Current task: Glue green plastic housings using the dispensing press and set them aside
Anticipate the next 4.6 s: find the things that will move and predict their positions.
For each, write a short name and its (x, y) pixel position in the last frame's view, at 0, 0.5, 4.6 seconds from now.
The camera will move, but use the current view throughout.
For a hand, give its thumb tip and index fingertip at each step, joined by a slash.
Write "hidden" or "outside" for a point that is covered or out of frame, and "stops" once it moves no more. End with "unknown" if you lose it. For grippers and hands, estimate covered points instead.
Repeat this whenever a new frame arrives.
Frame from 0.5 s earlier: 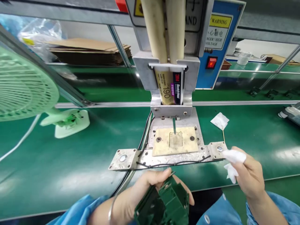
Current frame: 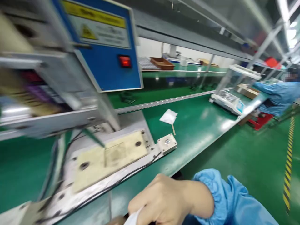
white wiping cloth: (181, 161) (189, 174) hidden
left hand: outside/(128, 219) outside/(129, 185) outside

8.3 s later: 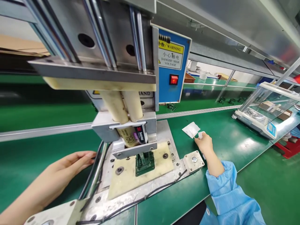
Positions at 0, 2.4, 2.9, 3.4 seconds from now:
green plastic housing: (145, 162) (145, 162) (141, 174) outside
white wiping cloth: (201, 136) (208, 133) (207, 133) (186, 199)
left hand: (92, 155)/(94, 155) (120, 172)/(119, 146) (144, 170)/(143, 161) outside
right hand: (197, 139)/(200, 139) (203, 132)/(210, 137) (201, 132)/(207, 136) (192, 213)/(179, 212)

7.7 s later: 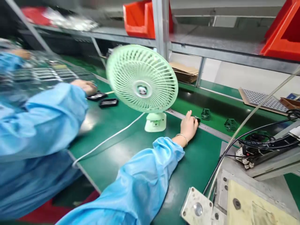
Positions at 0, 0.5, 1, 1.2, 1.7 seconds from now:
green plastic housing: (197, 120) (191, 139) (200, 151) (202, 151) outside
left hand: (195, 120)/(195, 122) (196, 139)/(193, 143) (201, 159)/(197, 148) (204, 156)/(197, 142) outside/(273, 220)

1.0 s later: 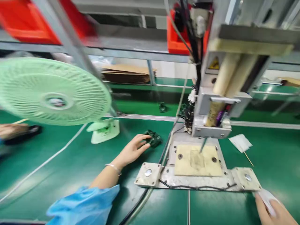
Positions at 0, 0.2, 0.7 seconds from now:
green plastic housing: (152, 139) (149, 137) (198, 163)
left hand: (151, 144)/(151, 138) (149, 140)/(144, 133) (199, 161)/(196, 155)

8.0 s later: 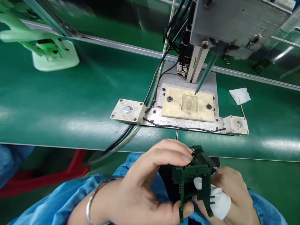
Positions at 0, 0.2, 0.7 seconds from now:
green plastic housing: (194, 181) (195, 181) (195, 172)
white wiping cloth: (222, 188) (208, 198) (214, 192)
left hand: (187, 213)/(191, 167) (189, 213)/(193, 171) (192, 209)/(194, 167)

